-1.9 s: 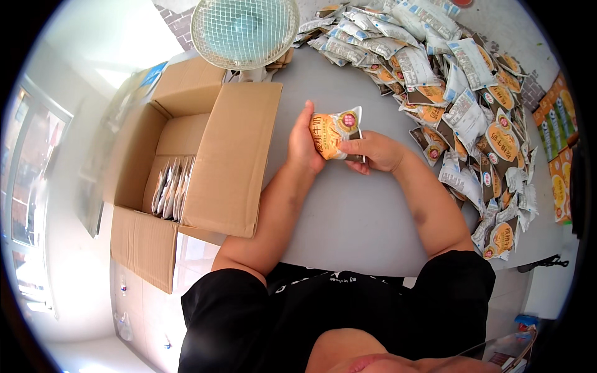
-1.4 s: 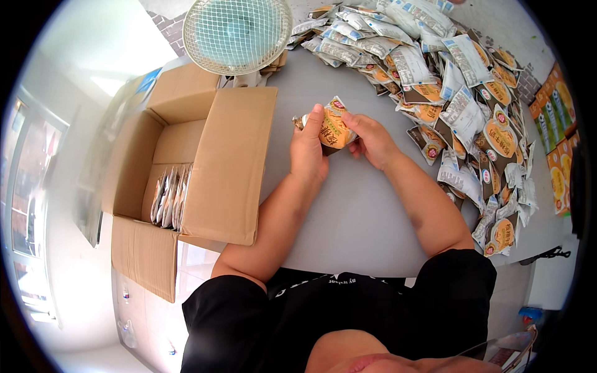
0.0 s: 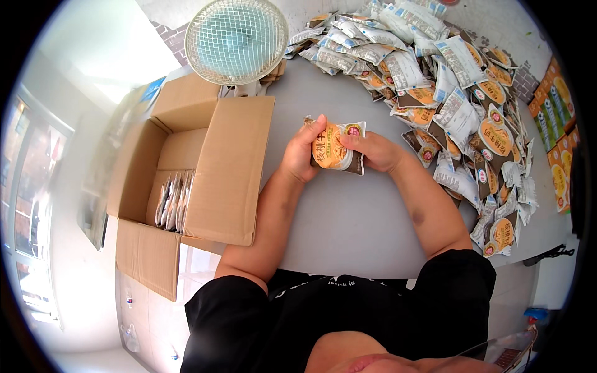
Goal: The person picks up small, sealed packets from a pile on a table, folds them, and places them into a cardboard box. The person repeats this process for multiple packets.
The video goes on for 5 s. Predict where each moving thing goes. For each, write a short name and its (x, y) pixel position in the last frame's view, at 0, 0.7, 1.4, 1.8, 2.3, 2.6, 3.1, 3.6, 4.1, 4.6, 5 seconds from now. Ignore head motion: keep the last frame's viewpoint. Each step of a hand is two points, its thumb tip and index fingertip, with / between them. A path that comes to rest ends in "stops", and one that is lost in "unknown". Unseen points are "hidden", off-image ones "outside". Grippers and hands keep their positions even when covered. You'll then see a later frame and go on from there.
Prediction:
brown, orange and white sealed packet: (337, 146) (307, 121) (339, 137) (345, 141) (340, 138) (326, 126) (328, 140) (330, 142) (329, 144) (333, 163) (328, 148)
left hand: (318, 115)/(335, 125) (309, 117)/(311, 110) (341, 125)/(343, 128) (350, 135)/(342, 136) (340, 126)/(344, 128) (322, 119)/(328, 123) (304, 113)/(325, 117) (307, 112)/(329, 119) (305, 112)/(325, 118) (324, 116)/(323, 133) (312, 110)/(320, 125)
right hand: (342, 133)/(326, 141) (326, 153)/(326, 133) (346, 113)/(345, 126) (358, 105)/(341, 122) (357, 104)/(340, 121) (331, 123)/(329, 138) (324, 146)/(328, 142) unknown

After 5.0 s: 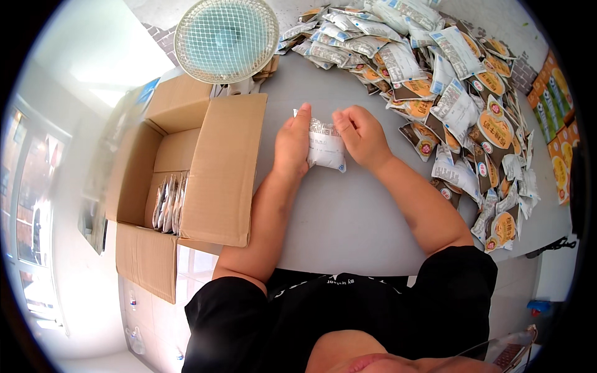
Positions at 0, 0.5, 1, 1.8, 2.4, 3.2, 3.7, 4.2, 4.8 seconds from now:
brown, orange and white sealed packet: (324, 144) (332, 149) (332, 150) (318, 136) (325, 140) (342, 125) (347, 127) (340, 140) (326, 129)
left hand: (306, 105)/(314, 121) (314, 113)/(323, 124) (309, 114)/(321, 121) (288, 108)/(313, 114) (293, 104)/(319, 112) (334, 120)/(341, 122) (324, 113)/(339, 121) (345, 133)/(347, 135) (312, 111)/(328, 118)
right hand: (337, 114)/(348, 129) (336, 109)/(346, 130) (334, 110)/(342, 131) (318, 148)/(318, 153) (326, 149)/(321, 153) (352, 100)/(342, 108) (352, 102)/(347, 104) (338, 119)/(335, 122) (330, 122)/(333, 121)

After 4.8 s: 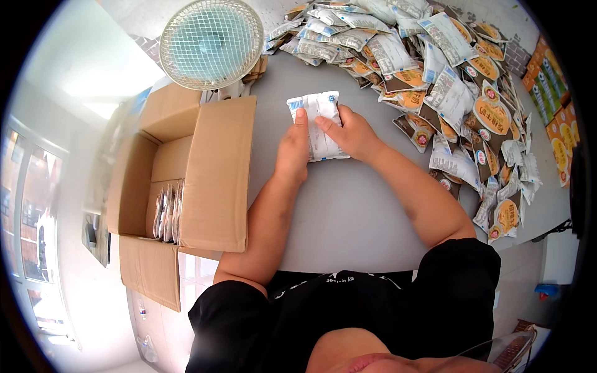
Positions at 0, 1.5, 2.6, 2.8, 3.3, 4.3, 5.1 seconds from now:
brown, orange and white sealed packet: (318, 126) (331, 130) (335, 127) (334, 124) (288, 243) (156, 214) hidden
left hand: (302, 109)/(320, 115) (337, 132)/(338, 126) (338, 129)/(340, 120) (339, 131)/(338, 122) (290, 267)/(280, 231) (155, 208)/(153, 208) (404, 104)/(413, 72)
right hand: (321, 119)/(324, 118) (336, 104)/(325, 110) (347, 96)/(334, 106) (353, 91)/(339, 103) (332, 110)/(331, 119) (331, 116)/(332, 123) (312, 128)/(306, 122)

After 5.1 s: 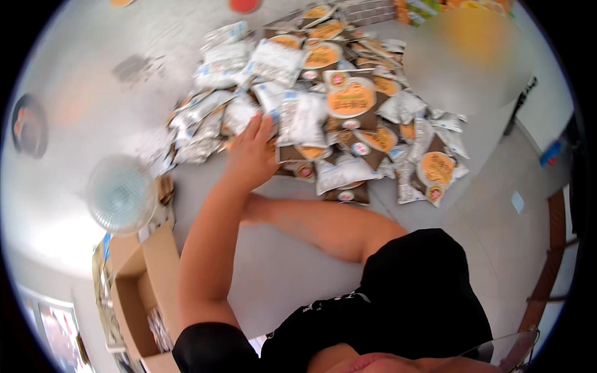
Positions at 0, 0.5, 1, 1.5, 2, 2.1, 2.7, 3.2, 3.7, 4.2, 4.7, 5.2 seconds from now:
brown, orange and white sealed packet: hidden hidden hidden (255, 154) (229, 183) (233, 183) (234, 209) (231, 209) (233, 208) (237, 205) (248, 208) (244, 212)
left hand: (277, 153)/(267, 120) (269, 157)/(258, 125) (277, 161)/(260, 138) (240, 165)/(233, 156) (242, 202)/(232, 189) (251, 207)/(238, 191) (236, 209)/(237, 200) (235, 209)/(231, 198) (233, 207)/(229, 198) (241, 207)/(229, 202) (248, 214)/(240, 203) (227, 216)/(233, 207)
right hand: (225, 217)/(221, 213) (225, 222)/(221, 214) (228, 215)/(226, 207) (228, 208)/(228, 201) (231, 174)/(228, 185) (231, 181)/(230, 181) (228, 202)/(228, 196) (219, 200)/(225, 194) (218, 192)/(224, 196) (224, 180)/(226, 189) (239, 177)/(235, 192) (230, 203)/(240, 197)

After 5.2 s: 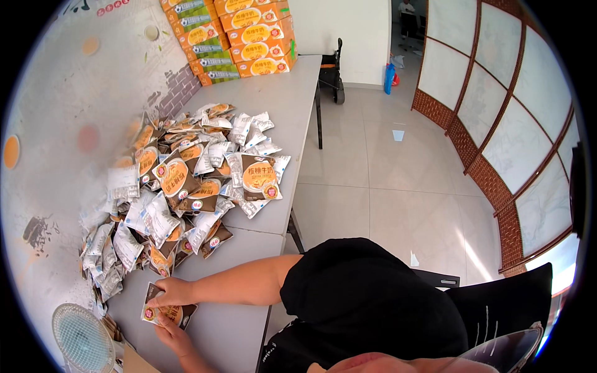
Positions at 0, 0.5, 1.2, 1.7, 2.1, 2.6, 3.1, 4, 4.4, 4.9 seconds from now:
brown, orange and white sealed packet: (167, 308) (169, 308) (161, 325) (164, 328) (164, 334) (160, 329) (165, 329) (165, 327) (166, 333) (169, 328)
left hand: (158, 317)/(160, 310) (158, 315)/(161, 313) (139, 326)/(151, 315) (137, 328)/(150, 316) (137, 330)/(147, 320) (140, 328)/(152, 318) (137, 332)/(135, 323) (152, 321)/(140, 313) (152, 325)/(143, 319) (143, 320)/(150, 323)
right hand: (151, 304)/(158, 299) (147, 286)/(155, 299) (168, 333)/(174, 325) (172, 338)/(175, 328) (172, 341)/(174, 331) (169, 339)/(172, 331) (174, 337)/(177, 328) (175, 337)/(180, 330) (177, 339)/(181, 332) (168, 330)/(173, 317)

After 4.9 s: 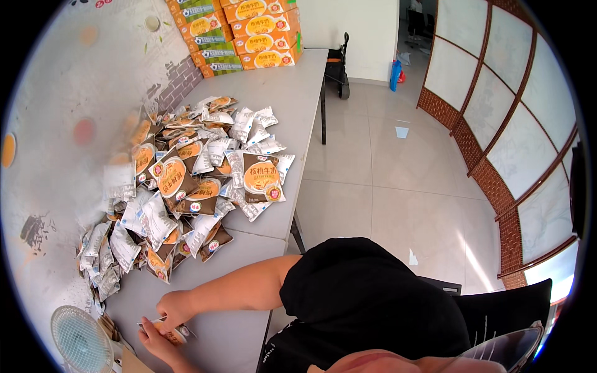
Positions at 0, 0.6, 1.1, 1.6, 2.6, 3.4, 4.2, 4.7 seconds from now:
brown, orange and white sealed packet: (168, 329) (165, 322) (172, 324) (178, 323) (176, 326) (177, 326) (167, 327) (174, 324)
left hand: (141, 322)/(148, 324) (137, 325)/(148, 318) (144, 324)/(146, 324) (152, 320)/(162, 326) (147, 322)/(153, 323) (146, 324)/(149, 323) (141, 328)/(146, 320) (146, 321)/(152, 323)
right hand: (166, 332)/(172, 319) (151, 322)/(160, 311) (143, 305)/(156, 310) (143, 301)/(161, 307) (147, 310)/(161, 310) (145, 307)/(164, 313) (148, 311)/(168, 312) (145, 300)/(169, 308)

